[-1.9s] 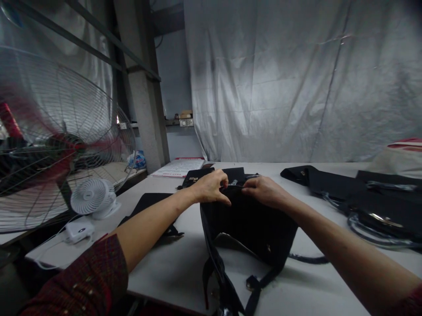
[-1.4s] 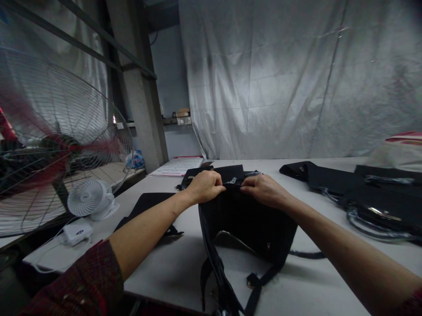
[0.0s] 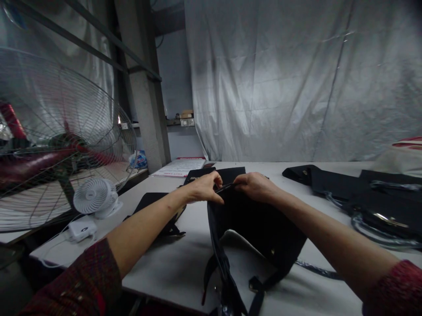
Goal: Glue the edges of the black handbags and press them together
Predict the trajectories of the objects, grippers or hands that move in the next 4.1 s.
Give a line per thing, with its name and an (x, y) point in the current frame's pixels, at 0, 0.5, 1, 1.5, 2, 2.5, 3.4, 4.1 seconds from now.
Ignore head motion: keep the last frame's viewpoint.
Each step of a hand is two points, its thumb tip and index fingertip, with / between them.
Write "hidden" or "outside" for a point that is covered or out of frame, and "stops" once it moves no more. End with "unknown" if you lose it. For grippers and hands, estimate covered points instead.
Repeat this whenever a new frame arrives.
black handbag with gold hardware: (252, 233) (253, 234) (252, 234) (251, 233) (257, 228) (256, 231) (261, 230) (254, 226)
left hand: (223, 202)/(221, 186) (222, 200)/(221, 190) (221, 201)/(222, 189) (222, 201)/(224, 192) (225, 192)/(223, 192) (225, 192)/(229, 190) (230, 188)/(231, 188) (235, 187)/(238, 188)
right hand: (237, 188)/(232, 188) (236, 190)/(231, 186) (229, 189)/(229, 191) (228, 188)/(229, 192) (248, 182)/(240, 177) (237, 184)/(237, 186) (241, 186)/(237, 188) (242, 186)/(240, 189)

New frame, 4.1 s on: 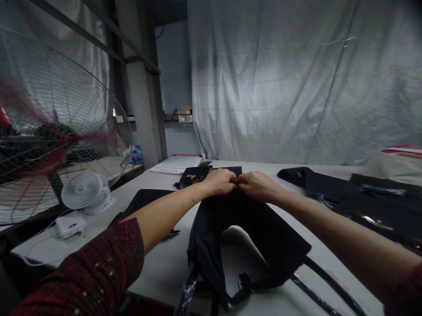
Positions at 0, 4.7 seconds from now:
black handbag with gold hardware: (251, 226) (278, 234)
left hand: (233, 187)/(235, 187) (207, 216)/(213, 200)
right hand: (240, 185)/(238, 189) (355, 309)/outside

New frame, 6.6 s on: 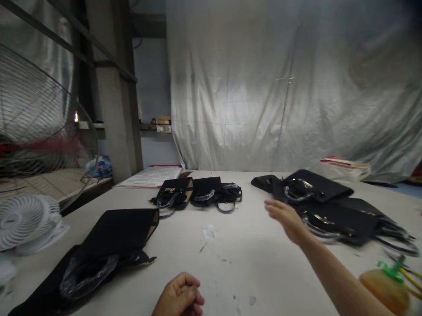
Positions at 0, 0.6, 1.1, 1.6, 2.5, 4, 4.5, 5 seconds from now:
black handbag with gold hardware: (228, 192) (228, 192) (234, 191) (265, 185) (239, 240) (257, 258) (258, 238) (244, 233)
left hand: (199, 283)/(197, 287) (222, 230)/(223, 231) (240, 206)/(238, 206) (243, 179)/(245, 187) unknown
right hand: (265, 204)/(264, 203) (232, 245)/(227, 246) (235, 241)/(229, 241) (259, 215)/(258, 214) (272, 290)/(256, 255) unknown

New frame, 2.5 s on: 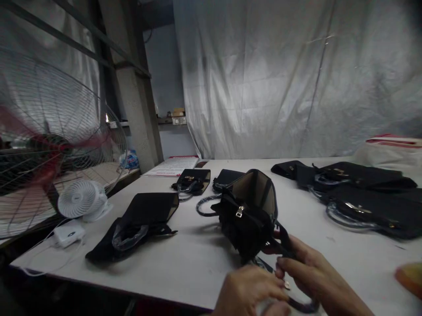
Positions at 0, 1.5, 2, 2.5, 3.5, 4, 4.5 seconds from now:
black handbag with gold hardware: (247, 218) (263, 233) (264, 216) (252, 212) (269, 222) (248, 240) (244, 241)

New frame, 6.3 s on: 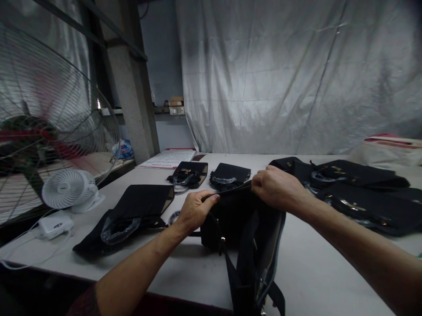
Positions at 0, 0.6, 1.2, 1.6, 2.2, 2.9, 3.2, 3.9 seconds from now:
left hand: (218, 196)/(218, 203) (217, 198)/(218, 204) (233, 194)/(227, 199) (246, 187)/(240, 192) (239, 188)/(235, 191) (242, 189)/(244, 191) (245, 190)/(246, 191) (243, 185)/(248, 183)
right hand: (256, 186)/(258, 193) (251, 184)/(251, 188) (253, 185)/(253, 189) (254, 183)/(254, 186) (252, 188)/(253, 187) (256, 183)/(255, 187) (256, 183)/(254, 186) (270, 187)/(271, 190)

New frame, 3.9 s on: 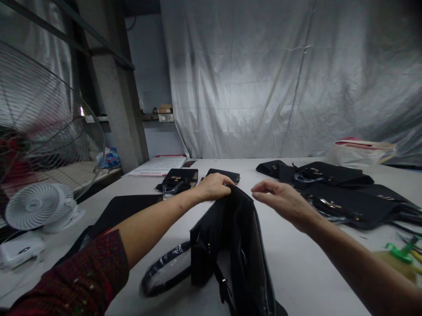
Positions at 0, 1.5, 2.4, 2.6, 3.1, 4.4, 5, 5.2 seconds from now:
black handbag with gold hardware: (234, 241) (246, 254) (240, 248) (237, 243) (236, 240) (231, 243) (242, 246) (243, 243)
left hand: (228, 192)/(234, 189) (216, 204)/(228, 200) (222, 198)/(220, 198) (221, 196)/(218, 198) (219, 193)/(217, 197) (216, 194)/(216, 197) (208, 201)/(214, 189) (196, 198)/(202, 189)
right hand: (252, 192)/(254, 195) (289, 253)/(279, 233) (285, 218)/(281, 216) (277, 209)/(274, 207) (270, 203)/(272, 206) (229, 193)/(224, 195) (235, 193)/(232, 197) (236, 193)/(234, 197)

